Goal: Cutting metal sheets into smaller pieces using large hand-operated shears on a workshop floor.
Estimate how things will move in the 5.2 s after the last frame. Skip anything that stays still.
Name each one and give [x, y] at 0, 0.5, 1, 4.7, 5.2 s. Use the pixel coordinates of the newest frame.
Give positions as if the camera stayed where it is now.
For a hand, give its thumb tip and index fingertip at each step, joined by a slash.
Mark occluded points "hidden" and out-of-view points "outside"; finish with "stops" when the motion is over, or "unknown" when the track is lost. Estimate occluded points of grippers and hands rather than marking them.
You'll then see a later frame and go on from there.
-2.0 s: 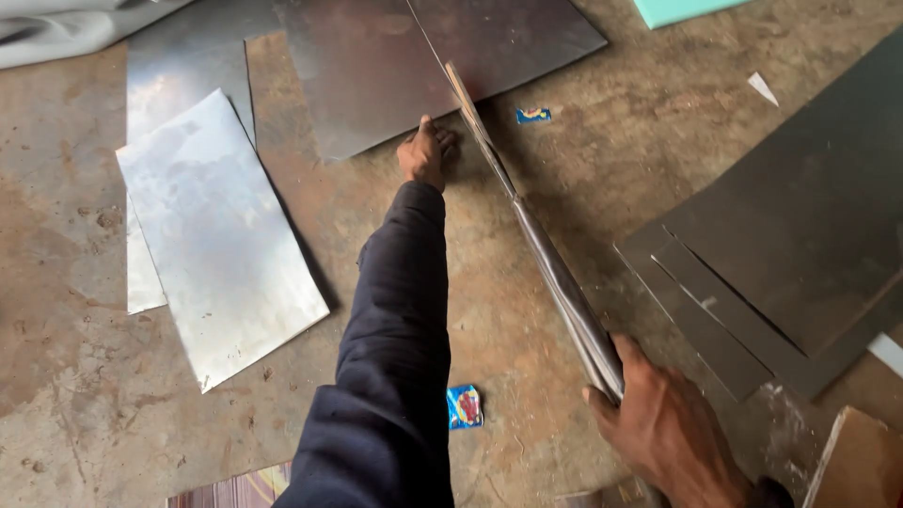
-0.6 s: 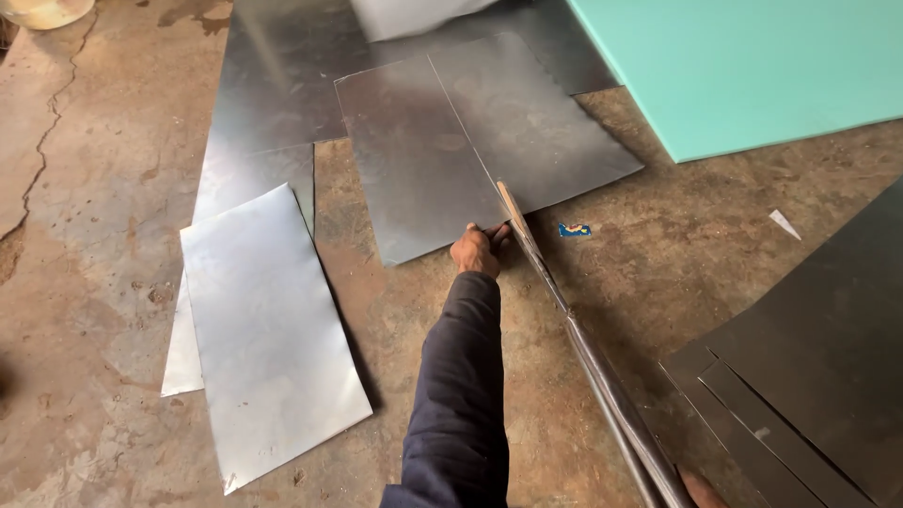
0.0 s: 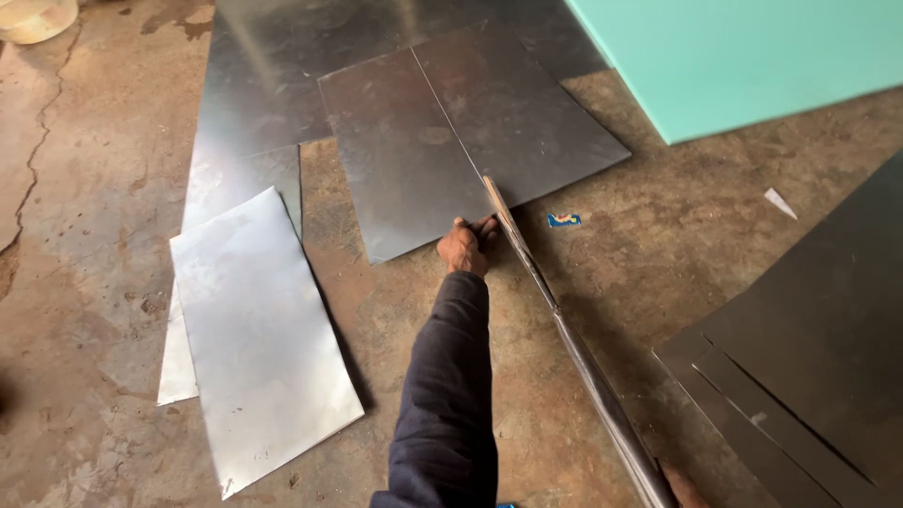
long-handled metal shears: hidden [558, 329] [563, 349] hidden hidden
shiny grey metal sheet: [404, 152] [405, 145] [405, 157] [446, 155] [455, 153]
dark grey metal sheet: [519, 116] [520, 115] [524, 127] [575, 135] [584, 132]
left hand: [457, 219]/[471, 223] [453, 216]/[470, 222] [458, 218]/[465, 222] [504, 215]/[506, 218] [510, 216]/[513, 218]

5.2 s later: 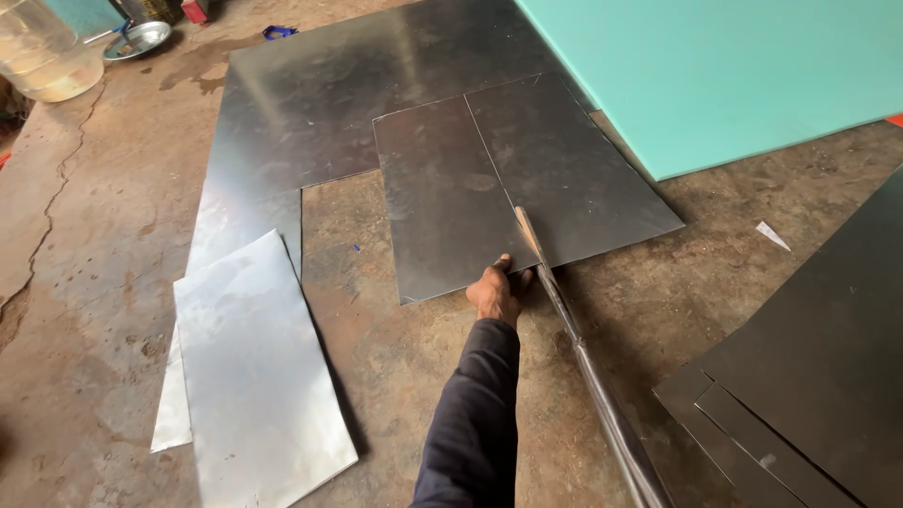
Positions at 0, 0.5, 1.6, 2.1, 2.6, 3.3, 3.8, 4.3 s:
long-handled metal shears: hidden [588, 361] [583, 378] [564, 374] [577, 364] [588, 379] [600, 388] [590, 374]
shiny grey metal sheet: [446, 198] [448, 235] [444, 226] [433, 227] [440, 223] [443, 247] stops
dark grey metal sheet: [573, 172] [575, 204] [572, 192] [561, 197] [567, 187] [577, 208] [588, 211] [584, 212]
left hand: [504, 257]/[507, 259] [510, 289]/[517, 294] [501, 289]/[511, 289] [495, 289]/[504, 292] [503, 286]/[512, 286] [512, 308]/[523, 306] [521, 306]/[537, 313] [515, 304]/[531, 310]

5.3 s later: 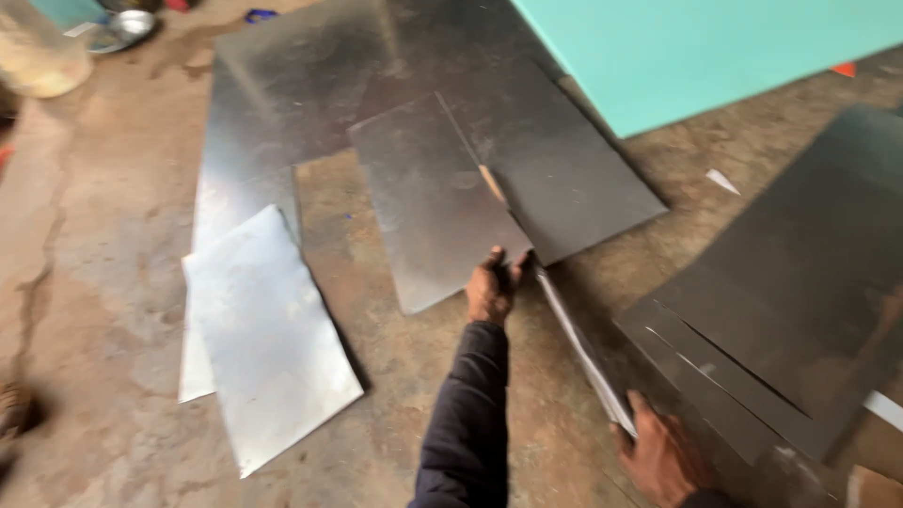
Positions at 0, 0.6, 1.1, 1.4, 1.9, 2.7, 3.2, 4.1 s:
long-handled metal shears: [556, 301] [561, 296] [572, 302] [574, 308] [578, 318] [560, 302] [549, 302] [580, 319]
shiny grey metal sheet: [433, 202] [434, 200] [444, 216] [443, 217] [452, 224] [443, 222] [433, 222] [452, 237]
dark grey metal sheet: [555, 162] [556, 163] [569, 171] [571, 173] [576, 180] [565, 177] [564, 177] [590, 196]
left hand: [492, 250]/[500, 247] [497, 246]/[507, 246] [507, 264]/[519, 261] [510, 265]/[521, 264] [513, 270]/[524, 269] [510, 267]/[518, 272] [505, 269]/[513, 265] [524, 285]/[535, 286]
right hand: [615, 427]/[634, 398] [612, 418]/[628, 425] [627, 411]/[650, 392] [633, 421]/[645, 406] [636, 426]/[650, 396] [624, 422]/[631, 394] [617, 427]/[628, 388] [612, 402]/[627, 397]

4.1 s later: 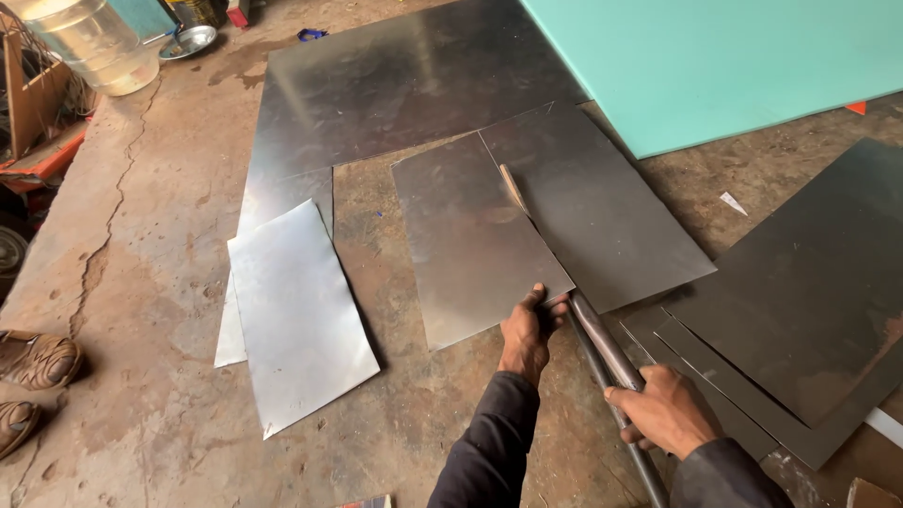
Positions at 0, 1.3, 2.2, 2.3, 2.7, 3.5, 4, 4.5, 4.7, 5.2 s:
long-handled metal shears: [586, 319] [584, 312] [569, 335] [572, 330] [588, 322] [580, 334] [579, 328] [583, 335] [591, 333] [591, 338]
shiny grey metal sheet: [473, 240] [473, 237] [464, 245] [469, 245] [473, 250] [476, 262] [478, 250] [474, 258] [475, 263] [481, 268]
dark grey metal sheet: [600, 209] [594, 205] [591, 218] [593, 214] [605, 221] [605, 234] [617, 223] [606, 235] [615, 234] [623, 238]
left hand: [536, 287]/[546, 289] [535, 275]/[548, 279] [524, 284]/[537, 286] [529, 284]/[541, 287] [536, 291]/[550, 291] [532, 301]/[545, 298] [528, 296]/[538, 296] [535, 296]/[547, 292] [538, 307]/[553, 303] [539, 315]/[553, 312]
right hand: [610, 395]/[626, 394] [609, 388]/[624, 382] [604, 428]/[625, 397] [605, 419]/[624, 401] [604, 381]/[616, 384] [607, 409]/[621, 390] [599, 419]/[614, 397] [596, 399]/[606, 405] [591, 362]/[599, 368] [607, 389]/[609, 380]

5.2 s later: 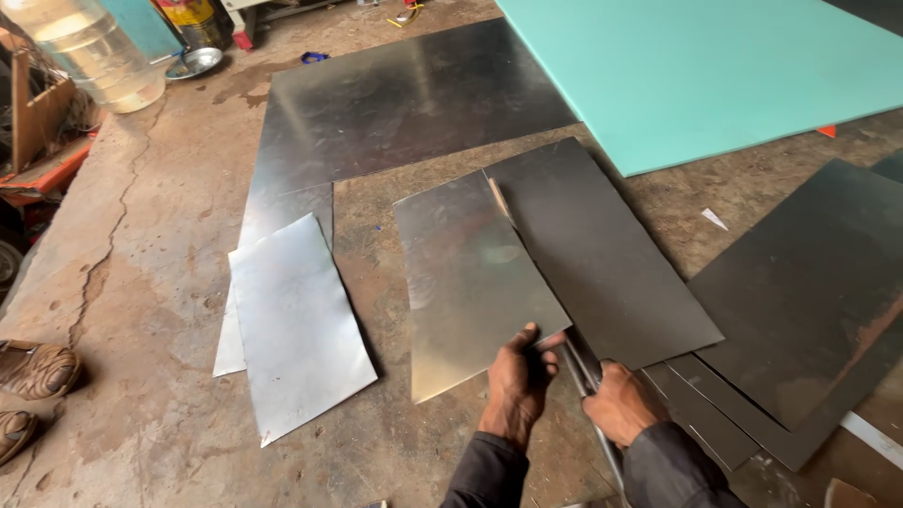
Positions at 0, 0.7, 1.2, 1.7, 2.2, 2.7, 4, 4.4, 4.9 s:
long-handled metal shears: [577, 353] [576, 350] [568, 343] [565, 347] [579, 363] [575, 364] [574, 369] [579, 389] [582, 414]
shiny grey metal sheet: [473, 284] [474, 283] [469, 280] [471, 279] [477, 308] [476, 302] [471, 302] [468, 328] [475, 331]
dark grey metal sheet: [607, 257] [609, 261] [603, 264] [607, 271] [618, 280] [617, 283] [612, 286] [625, 302] [617, 306]
left hand: [528, 329]/[541, 327] [519, 329]/[532, 323] [514, 322]/[526, 315] [526, 312]/[536, 308] [537, 348]/[550, 339] [532, 337]/[546, 334] [527, 341]/[540, 334] [527, 355]/[532, 362] [536, 365]/[549, 378]
right hand: [592, 402]/[594, 394] [594, 408]/[599, 400] [587, 407]/[592, 398] [578, 407]/[594, 412] [577, 374]/[575, 383] [583, 401]/[588, 390] [577, 396]/[585, 412] [568, 372]/[552, 382] [565, 381]/[571, 371]

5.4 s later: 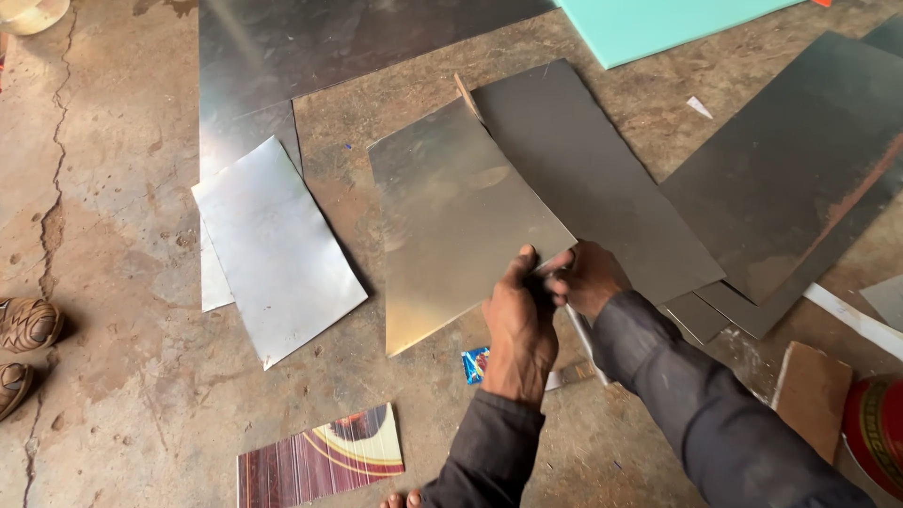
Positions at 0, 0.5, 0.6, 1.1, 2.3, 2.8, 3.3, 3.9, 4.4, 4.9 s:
long-handled metal shears: [571, 289] [565, 267] [556, 264] [528, 228] [528, 228] [528, 228] [528, 228] [528, 228] [528, 228] [544, 263]
shiny grey metal sheet: [460, 222] [461, 228] [452, 226] [431, 225] hidden hidden [732, 75] [782, 174] stops
dark grey metal sheet: [595, 183] [605, 191] [606, 188] [606, 188] [589, 203] [814, 80] [844, 205] [713, 271] stops
left hand: [523, 252]/[539, 251] [515, 252]/[534, 253] [510, 254]/[525, 255] [476, 290]/[492, 290] unknown
right hand: [548, 270]/[546, 276] [552, 288]/[566, 272] [544, 289]/[563, 272] [759, 189]/[859, 154] [661, 207]/[680, 214] [869, 184]/[845, 202] [784, 277]/[829, 276] [799, 352]/[807, 356] [552, 296]/[577, 266] [594, 314]/[597, 315]

